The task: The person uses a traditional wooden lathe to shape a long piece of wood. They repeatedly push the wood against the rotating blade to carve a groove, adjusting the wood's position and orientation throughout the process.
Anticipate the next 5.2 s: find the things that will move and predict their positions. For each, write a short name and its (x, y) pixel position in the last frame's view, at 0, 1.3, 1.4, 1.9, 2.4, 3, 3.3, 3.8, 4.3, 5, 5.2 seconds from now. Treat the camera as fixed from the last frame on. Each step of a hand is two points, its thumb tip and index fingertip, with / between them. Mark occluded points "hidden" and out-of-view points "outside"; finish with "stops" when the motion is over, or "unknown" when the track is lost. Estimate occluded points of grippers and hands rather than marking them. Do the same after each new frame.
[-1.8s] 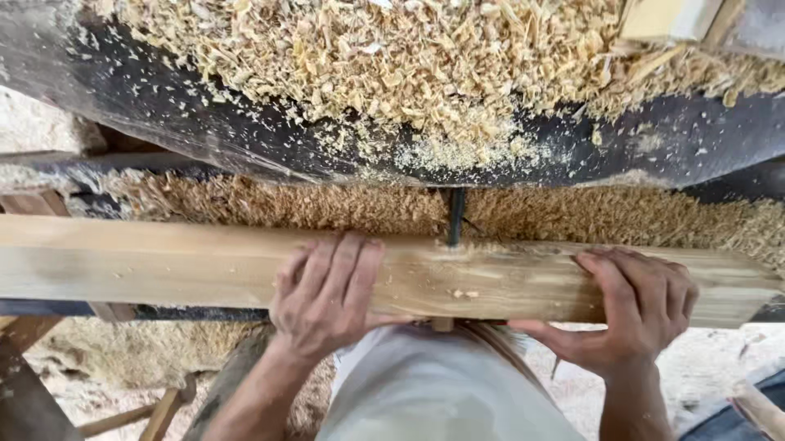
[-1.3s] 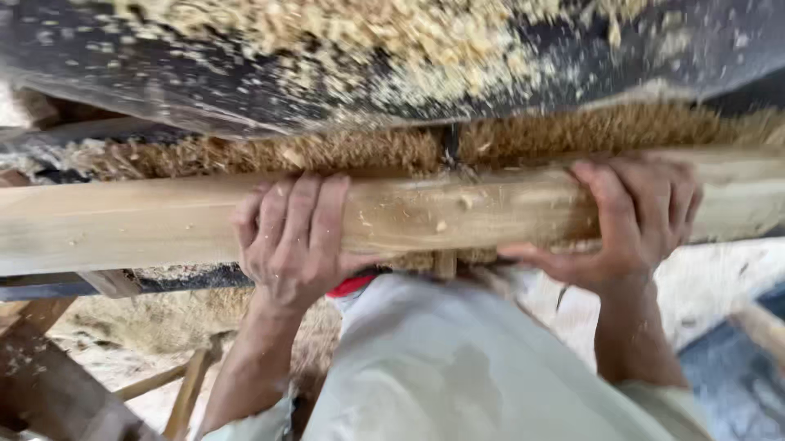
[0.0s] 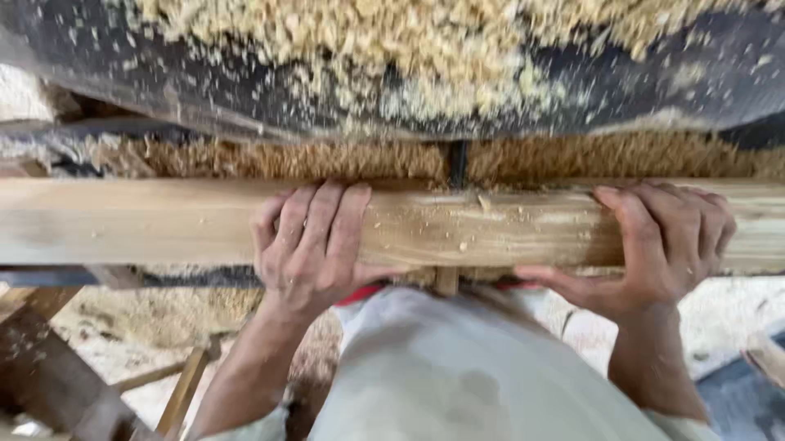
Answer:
long pale wooden beam: (392, 225) (388, 189) (382, 222) (190, 244) (403, 229) (402, 212) (405, 205) (392, 249) (394, 238) (387, 212) (381, 242)
left hand: (398, 266)/(349, 194) (387, 246)/(328, 171) (386, 244)/(325, 172) (397, 264)/(330, 182) (423, 272)/(369, 188) (415, 254)/(365, 178) (408, 251)/(361, 174) (400, 251)/(348, 187) (394, 272)/(341, 204) (383, 264)/(325, 187) (382, 263)/(328, 192)
right hand: (532, 269)/(608, 206) (505, 250)/(576, 189) (516, 247)/(590, 187) (520, 253)/(580, 171) (534, 279)/(614, 219) (561, 253)/(622, 190) (553, 243)/(612, 184) (538, 264)/(593, 201) (517, 275)/(580, 206) (520, 265)/(578, 205) (522, 261)/(578, 200)

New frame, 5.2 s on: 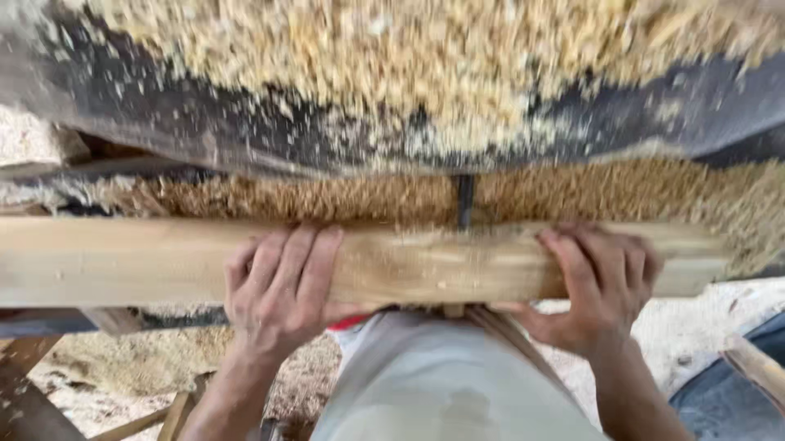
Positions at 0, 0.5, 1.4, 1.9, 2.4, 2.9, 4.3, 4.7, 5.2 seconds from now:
long pale wooden beam: (374, 263) (395, 256) (389, 265) (404, 260) (387, 252) (389, 276) (385, 269) (376, 326) (340, 284)
left hand: (375, 283)/(324, 218) (412, 284)/(354, 206) (387, 296)/(335, 226) (385, 296)/(324, 231) (381, 292)/(335, 229) (389, 298)/(331, 231) (373, 292)/(317, 230) (392, 337)/(336, 276) (459, 320)/(433, 305)
right hand: (506, 280)/(555, 223) (544, 284)/(602, 221) (522, 282)/(577, 211) (512, 292)/(572, 213) (504, 290)/(571, 227) (484, 290)/(547, 221) (508, 291)/(575, 217) (503, 358)/(551, 281) (589, 329)/(677, 288)

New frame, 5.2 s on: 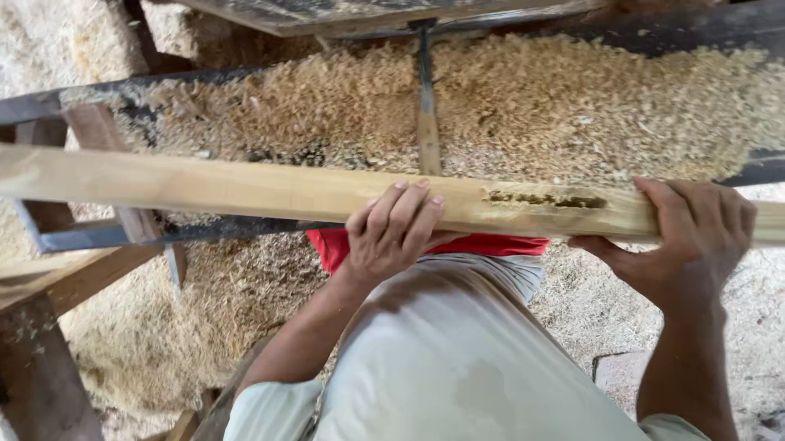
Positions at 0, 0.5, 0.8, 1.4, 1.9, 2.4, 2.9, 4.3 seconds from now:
long pale wooden beam: (350, 197) (404, 213) (391, 197) (392, 187) (390, 189) (388, 185) (387, 180) (384, 204)
left hand: (452, 230)/(428, 200) (424, 235)/(374, 188) (372, 206)/(324, 171) (353, 184)/(329, 169) (338, 191)/(314, 179) (340, 177)/(316, 169) (340, 188)/(310, 172) (344, 173)/(337, 161)
right hand: (571, 247)/(640, 193) (570, 229)/(633, 201) (565, 240)/(615, 195) (568, 207)/(609, 184) (567, 197)/(609, 175) (557, 209)/(605, 180) (560, 210)/(609, 173) (557, 207)/(606, 183)

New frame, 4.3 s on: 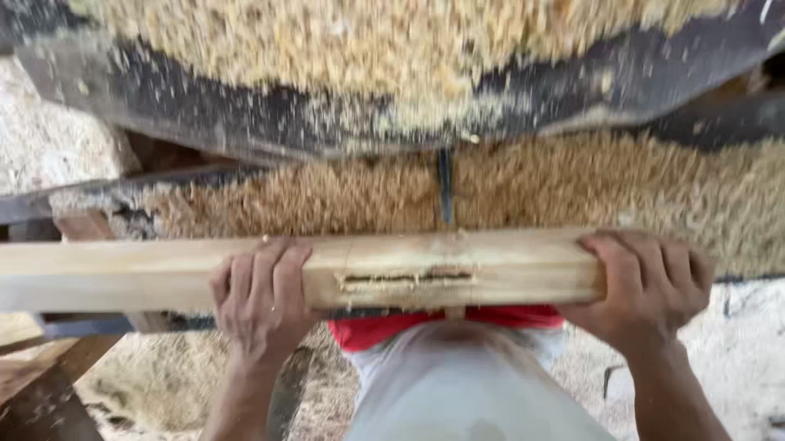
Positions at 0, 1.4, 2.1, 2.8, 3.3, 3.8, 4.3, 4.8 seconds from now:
long pale wooden beam: (350, 271) (361, 231) (361, 247) (362, 248) (365, 246) (366, 255) (360, 248) (367, 247)
left hand: (306, 236)/(298, 225) (314, 241)/(291, 232) (314, 251)/(295, 237) (299, 231)/(297, 229) (316, 242)/(303, 235) (313, 248)/(304, 243) (306, 234)/(295, 230) (310, 237)/(305, 231)
right hand: (545, 266)/(603, 237) (546, 255)/(606, 213) (548, 266)/(609, 233) (564, 260)/(619, 214) (545, 257)/(604, 227) (558, 263)/(617, 233) (566, 249)/(617, 208) (553, 270)/(610, 236)

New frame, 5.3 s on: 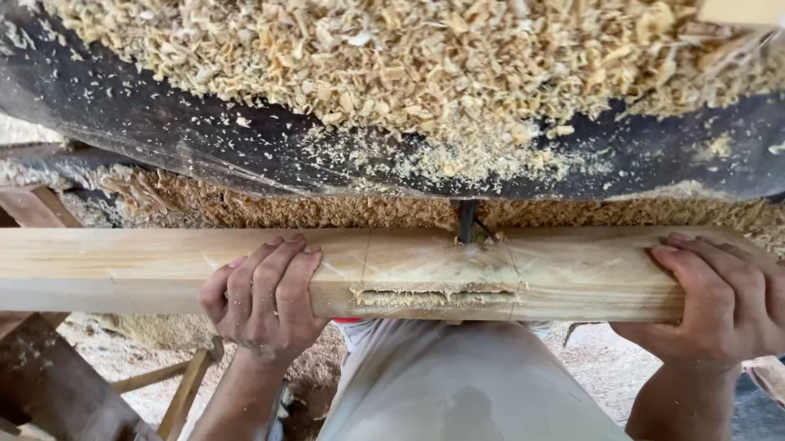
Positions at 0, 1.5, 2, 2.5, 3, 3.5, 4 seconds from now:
long pale wooden beam: (383, 273) (388, 284) (386, 278) (381, 261) (388, 288) (385, 278) (393, 306)
left hand: (320, 260)/(308, 245) (324, 275)/(317, 263) (328, 279)/(312, 256) (322, 270)/(322, 260) (330, 288)/(321, 269) (324, 275)/(321, 262) (337, 275)/(333, 262)
right hand: (604, 280)/(672, 257) (601, 300)/(674, 281) (610, 301)/(690, 260) (592, 319)/(667, 282) (606, 304)/(678, 284) (639, 320)/(692, 261) (605, 319)/(676, 285)

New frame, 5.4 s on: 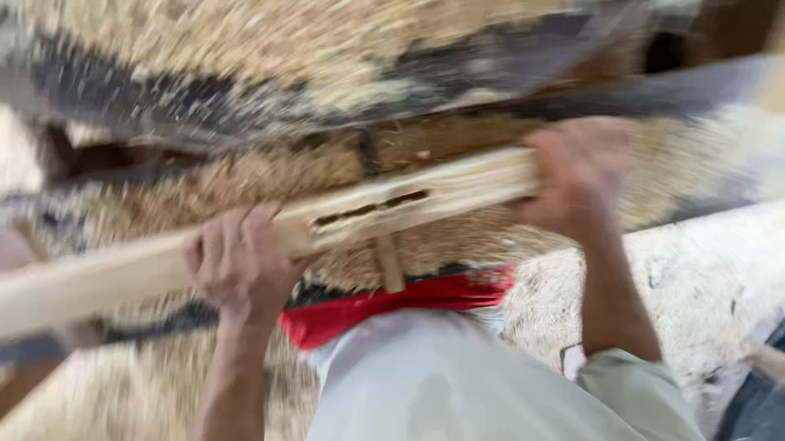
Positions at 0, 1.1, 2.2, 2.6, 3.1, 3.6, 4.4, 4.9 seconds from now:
long pale wooden beam: (313, 225) (328, 259) (341, 208) (341, 208) (336, 221) stops
left hand: (325, 256)/(271, 232) (302, 287)/(237, 242) (262, 224)/(247, 227) (283, 229)/(243, 226) (276, 225)/(234, 224) (285, 231)/(236, 226) (287, 224)/(239, 221) (275, 229)/(248, 226)
right hand: (500, 189)/(528, 150) (419, 273)/(456, 224) (462, 200)/(504, 171) (464, 200)/(504, 168) (447, 199)/(491, 156) (465, 212)/(505, 174) (470, 204)/(505, 160) (472, 216)/(512, 185)

